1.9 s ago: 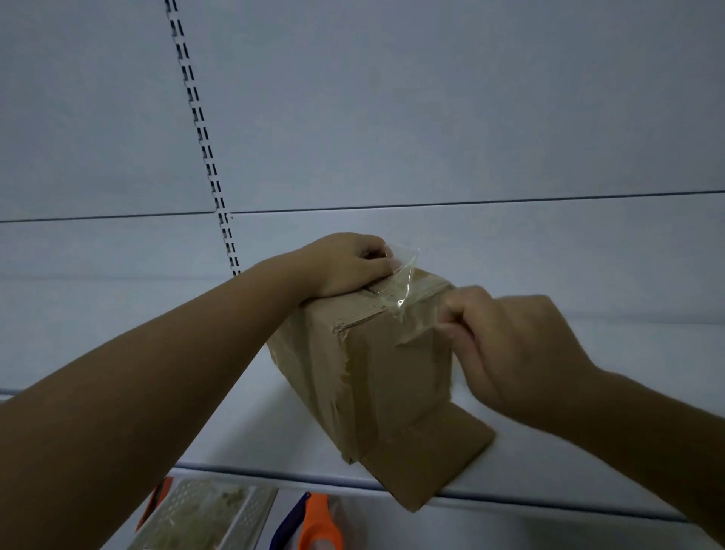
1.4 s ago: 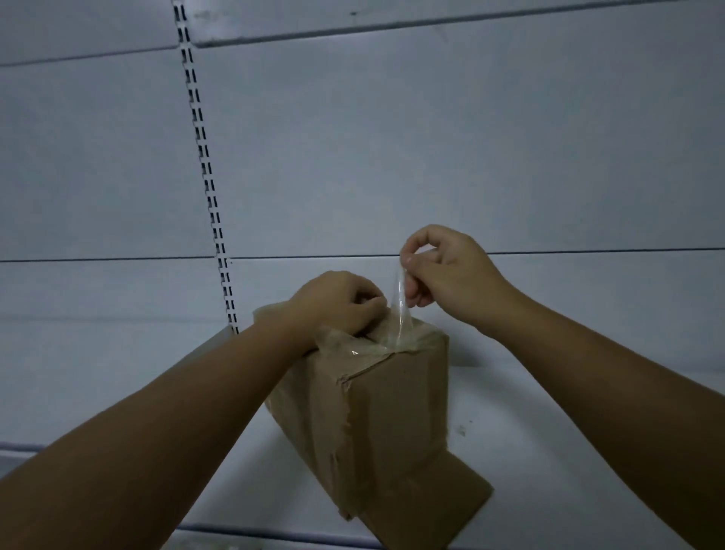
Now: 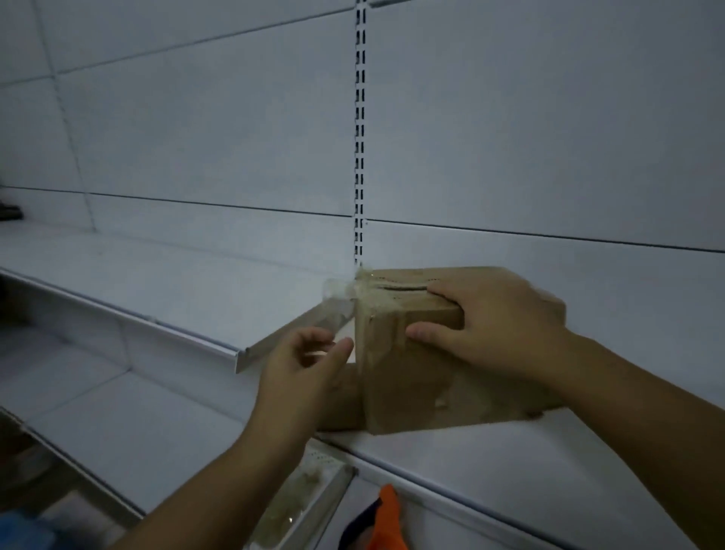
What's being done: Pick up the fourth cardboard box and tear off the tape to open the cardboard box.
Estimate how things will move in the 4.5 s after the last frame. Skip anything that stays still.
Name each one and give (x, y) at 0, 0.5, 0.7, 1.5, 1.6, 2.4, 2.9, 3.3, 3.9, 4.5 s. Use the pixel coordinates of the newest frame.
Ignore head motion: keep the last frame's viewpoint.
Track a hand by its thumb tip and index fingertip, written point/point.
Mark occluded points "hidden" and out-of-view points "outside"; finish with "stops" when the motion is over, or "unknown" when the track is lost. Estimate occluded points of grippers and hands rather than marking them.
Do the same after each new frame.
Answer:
brown cardboard box: (447, 354) (436, 348) (437, 348) (437, 348) (438, 347) (441, 347) (446, 347) (446, 349) (442, 359) (425, 357)
strip of clear packing tape: (357, 295) (352, 300) (353, 300) (366, 267) (366, 267) (366, 267) (365, 278) (362, 284) (352, 273) (351, 274)
left hand: (349, 342)/(341, 334) (367, 349)/(358, 368) (367, 348)/(349, 362) (404, 348)/(386, 277) (401, 338)/(388, 281) (409, 350)/(385, 274) (382, 324)/(363, 330) (364, 315)/(342, 321) (345, 234)/(325, 234) (347, 247)/(347, 268)
right hand: (410, 325)/(419, 298) (392, 336)/(407, 290) (390, 335)/(404, 283) (389, 365)/(411, 296) (392, 364)/(412, 295) (390, 361)/(411, 292) (390, 356)/(400, 277) (391, 360)/(404, 288) (425, 372)/(410, 289) (335, 299)/(356, 289)

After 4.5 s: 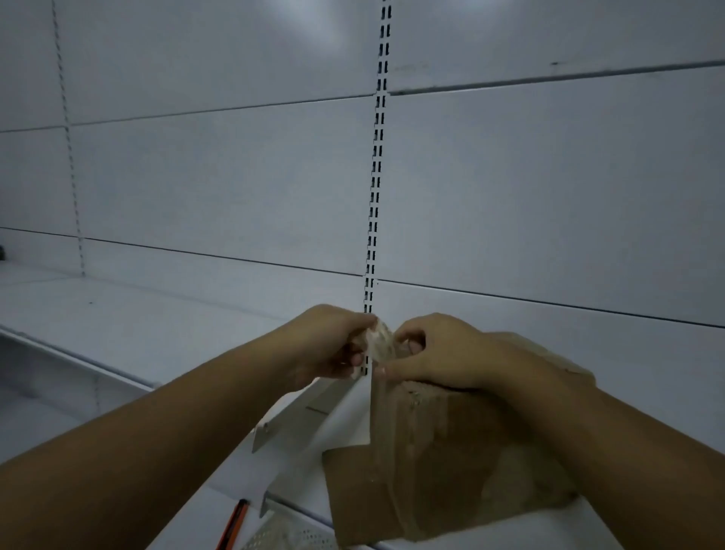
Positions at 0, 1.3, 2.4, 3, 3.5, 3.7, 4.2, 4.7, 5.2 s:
brown cardboard box: (464, 437) (483, 439) (527, 441) (506, 437) (504, 438) (502, 436) (506, 439) (538, 444) (563, 446)
strip of clear packing tape: (379, 342) (618, 322) outside (686, 467) (684, 460) (683, 464) (673, 405) (680, 415) outside
left hand: (378, 316)/(379, 338) (442, 355)/(465, 348) (571, 365)/(568, 351) (571, 362)/(566, 355) (577, 362)/(564, 354) (573, 364)/(563, 351) (586, 370)/(574, 351) (615, 365)/(600, 371) (639, 363)/(630, 342)
right hand: (369, 371)/(386, 358) (588, 324)/(584, 334) outside (624, 438)/(576, 390) (602, 429)/(597, 411) (621, 430)/(632, 429) (684, 367)/(670, 381) (647, 362)/(684, 370) outside

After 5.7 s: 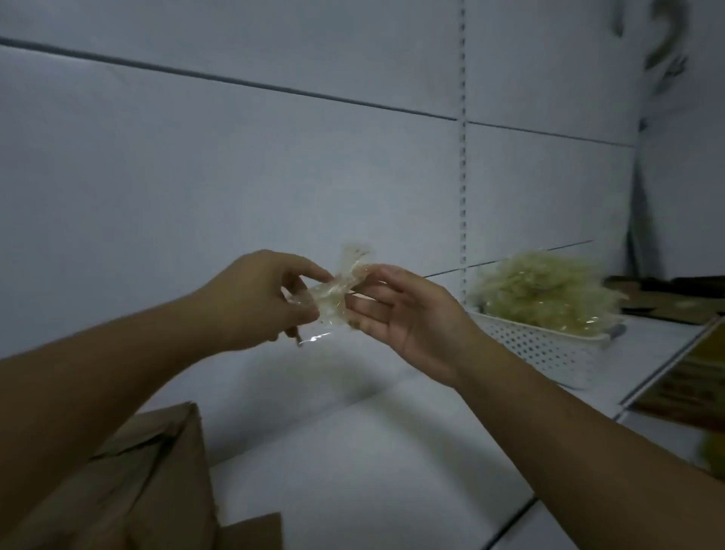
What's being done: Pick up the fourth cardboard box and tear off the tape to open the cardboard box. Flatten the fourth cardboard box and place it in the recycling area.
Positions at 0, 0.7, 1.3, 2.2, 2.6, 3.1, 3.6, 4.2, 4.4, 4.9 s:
brown cardboard box: (136, 493) hidden hidden hidden hidden hidden outside outside outside outside
strip of clear packing tape: (334, 297) (593, 216) (546, 299) (544, 279) (539, 278) hidden hidden hidden hidden hidden
left hand: (319, 310)/(338, 280) (552, 216)/(574, 206) (551, 290)/(545, 310) (537, 265)/(515, 249) (512, 250)/(508, 246) (461, 270)/(435, 273) (150, 396)/(154, 389) (9, 515)/(49, 460) outside/(28, 469) outside/(233, 544)
right hand: (373, 270)/(353, 272) (607, 201)/(616, 217) (561, 292)/(552, 302) (559, 286)/(550, 276) (568, 287)/(561, 280) (485, 311)/(466, 289) (235, 401)/(214, 376) (160, 364)/(161, 390) (129, 301)/(123, 331) (232, 381)/(226, 397)

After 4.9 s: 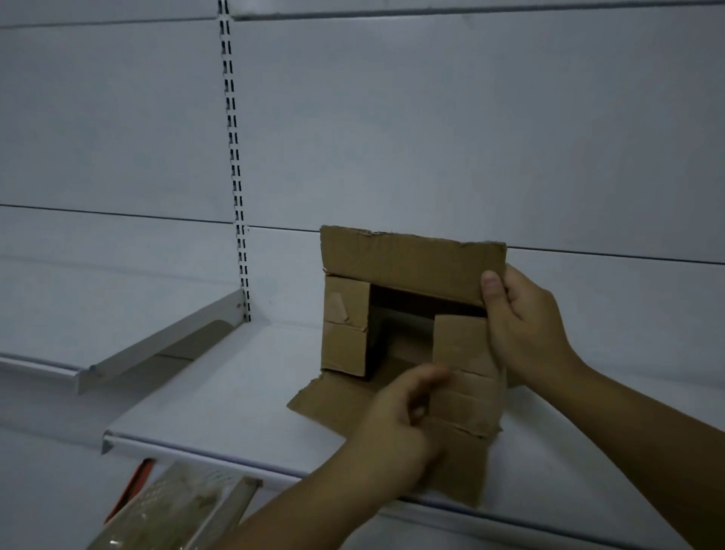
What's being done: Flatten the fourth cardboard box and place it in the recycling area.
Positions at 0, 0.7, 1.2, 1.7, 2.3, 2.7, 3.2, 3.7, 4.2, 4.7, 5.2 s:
brown cardboard box: (408, 357) (380, 378) (371, 404) (479, 388) outside hidden hidden hidden outside outside outside
left hand: (433, 441)/(459, 374) (272, 367)/(279, 304) (298, 350)/(294, 370) (377, 327)/(383, 308) outside outside unknown
right hand: (488, 271)/(473, 287) (407, 345)/(396, 368) (412, 386)/(402, 388) (601, 349)/(605, 356) unknown

